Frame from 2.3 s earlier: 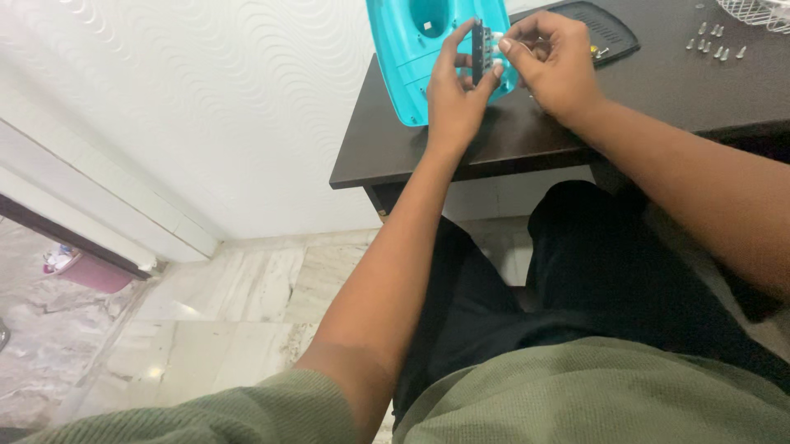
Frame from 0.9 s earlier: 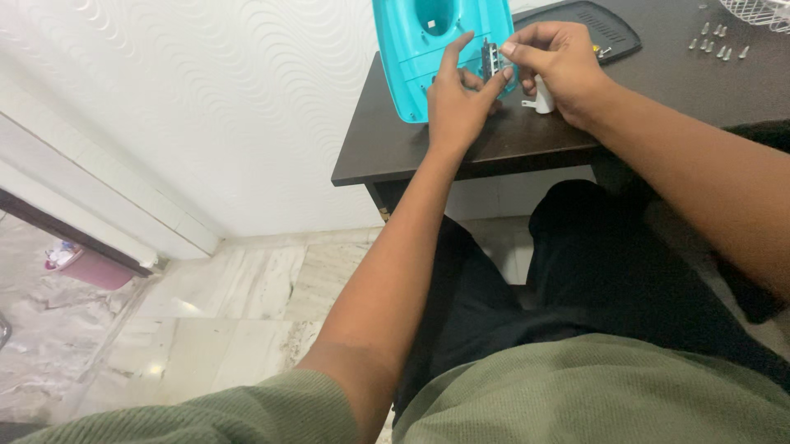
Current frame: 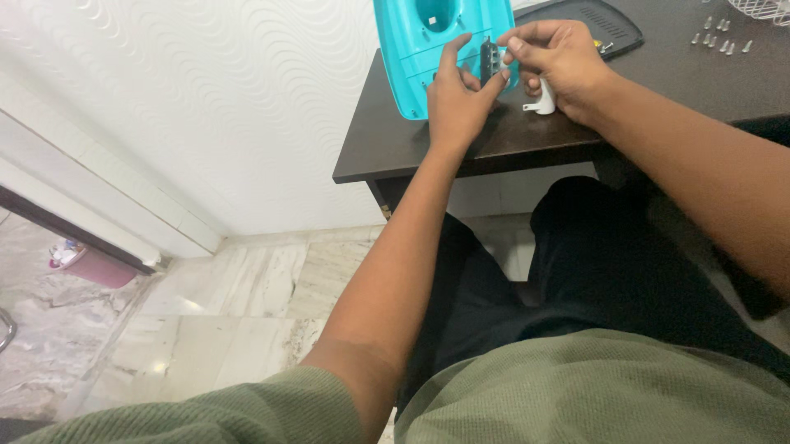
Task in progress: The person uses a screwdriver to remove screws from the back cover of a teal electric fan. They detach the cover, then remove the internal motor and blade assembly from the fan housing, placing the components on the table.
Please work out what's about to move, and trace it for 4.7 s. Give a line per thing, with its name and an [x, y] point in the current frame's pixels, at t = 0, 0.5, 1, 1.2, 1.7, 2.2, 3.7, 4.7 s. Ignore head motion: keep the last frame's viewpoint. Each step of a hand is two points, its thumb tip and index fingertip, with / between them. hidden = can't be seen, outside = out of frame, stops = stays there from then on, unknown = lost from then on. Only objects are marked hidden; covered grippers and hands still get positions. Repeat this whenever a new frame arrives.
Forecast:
black switch block with white buttons: [492, 60] [485, 60] [485, 61] [484, 59] [483, 59] [484, 58] [477, 53] [481, 50]
left hand: [507, 73]/[468, 35] [500, 62]/[462, 36] [500, 63]/[461, 34] [497, 62]/[459, 36] [495, 62]/[457, 36] [497, 63]/[458, 36] [488, 66]/[469, 48] [488, 67]/[467, 58]
right hand: [511, 45]/[502, 44] [507, 55]/[498, 48] [505, 57]/[498, 53] [502, 60]/[495, 56] [504, 60]/[494, 53] [505, 58]/[499, 54] [505, 60]/[496, 54] [501, 66]/[504, 60]

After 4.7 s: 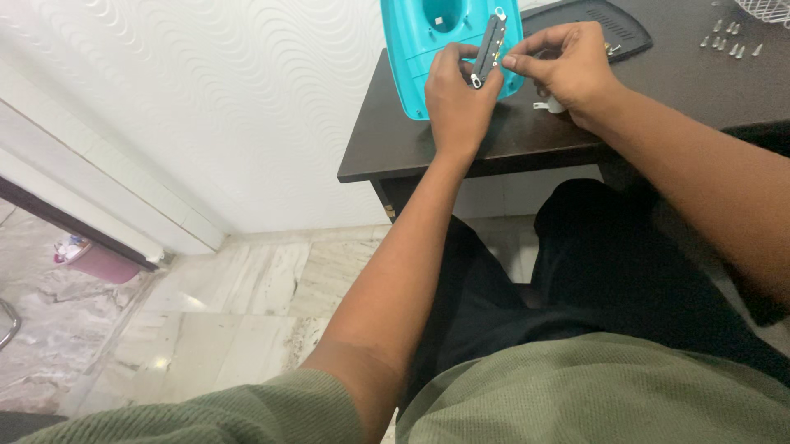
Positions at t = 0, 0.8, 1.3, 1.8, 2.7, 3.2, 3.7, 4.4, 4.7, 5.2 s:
black switch block with white buttons: [489, 49] [492, 49] [493, 49] [494, 55] [500, 61] [489, 71] [485, 76] [480, 73] [479, 72] [469, 53]
left hand: [495, 67]/[474, 58] [497, 66]/[478, 57] [498, 68]/[478, 59] [501, 62]/[482, 61] [526, 87]/[494, 18] [509, 88]/[484, 36] [508, 65]/[498, 65] [501, 61]/[495, 61] [500, 60]/[494, 59] [478, 63]/[465, 33]

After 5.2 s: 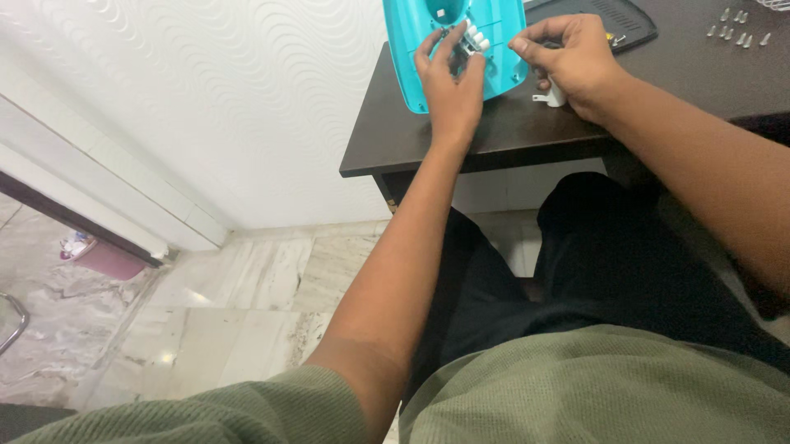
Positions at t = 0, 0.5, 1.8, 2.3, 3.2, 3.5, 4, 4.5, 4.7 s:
black switch block with white buttons: [468, 44] [496, 46] [496, 54] [497, 53] [497, 53] [499, 50] [498, 50] [480, 49] [475, 51]
left hand: [477, 55]/[464, 24] [518, 63]/[480, 12] [532, 66]/[480, 11] [532, 66]/[482, 10] [526, 68]/[484, 9] [524, 72]/[484, 12] [521, 67]/[482, 12] [509, 61]/[500, 47] [503, 57]/[495, 52]

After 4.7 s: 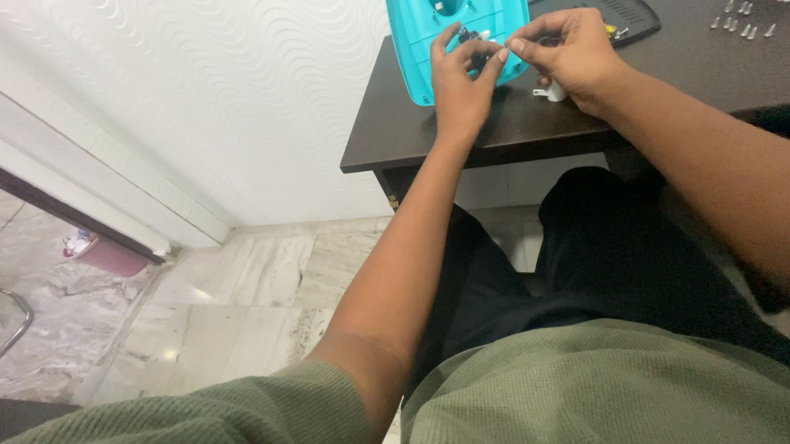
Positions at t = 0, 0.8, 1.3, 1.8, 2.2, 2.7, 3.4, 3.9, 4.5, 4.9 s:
black switch block with white buttons: [476, 47] [470, 46] [458, 50] [490, 43] [497, 41] [499, 41] [501, 43] [498, 44] stops
left hand: [505, 53]/[497, 48] [500, 53]/[490, 55] [482, 53]/[469, 40] [520, 63]/[470, 1] [523, 65]/outside [524, 67]/outside [525, 68]/outside [521, 69]/[482, 1] [521, 62]/[484, 5] [517, 62]/[481, 8]

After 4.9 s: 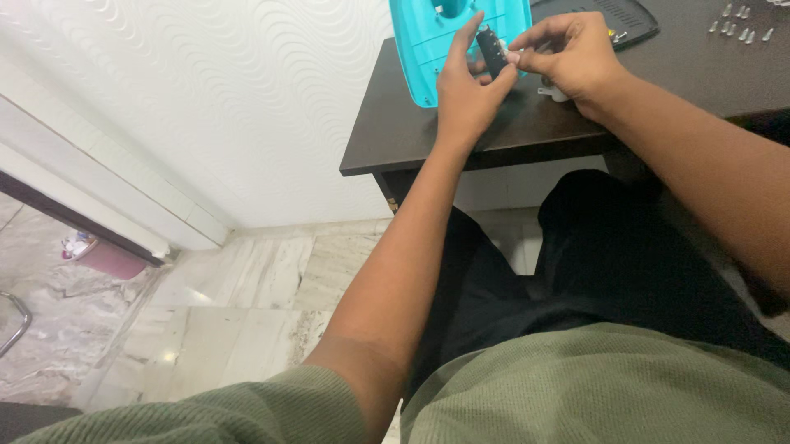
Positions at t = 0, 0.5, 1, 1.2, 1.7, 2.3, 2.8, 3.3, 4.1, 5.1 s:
black switch block with white buttons: [495, 53] [497, 56] [479, 55] [483, 62] [496, 76] [497, 77] [497, 77] [497, 76] [492, 77] [497, 70]
left hand: [515, 66]/[479, 13] [490, 64]/[472, 32] [452, 61]/[445, 40] [457, 58]/[449, 41] [481, 56]/[475, 70] [481, 57]/[475, 72] [480, 59]/[474, 71] [482, 57]/[475, 72] [489, 57]/[477, 70] [497, 70]/[482, 73]

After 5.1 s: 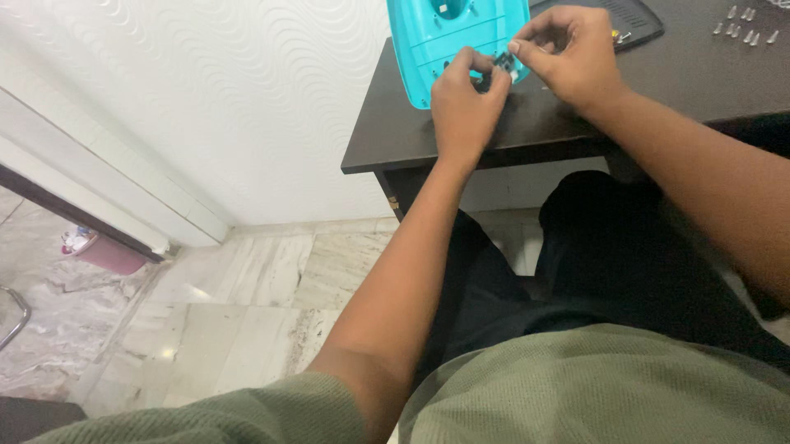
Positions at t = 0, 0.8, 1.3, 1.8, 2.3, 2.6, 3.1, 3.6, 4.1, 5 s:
black switch block with white buttons: [504, 68] [510, 100] stops
white capacitor with wires: hidden [552, 97] [555, 57] [557, 50] [551, 54] [541, 43] [504, 25] [466, 14] [489, 31] [478, 21]
left hand: [503, 68]/[487, 71] [530, 24]/[529, 19] [489, 25]/[486, 41] [456, 19]/[454, 36] [426, 23]/outside [415, 63]/[414, 1] [496, 49]/[491, 7] outside [507, 15]/outside [484, 12]/[486, 20]
right hand: [516, 47]/[519, 43] [516, 68]/[528, 14] [530, 11]/[520, 17] [530, 1]/outside [523, 14]/[526, 9] [529, 21]/outside [506, 16]/outside [484, 39]/outside [490, 52]/[485, 3] [495, 24]/[496, 5]

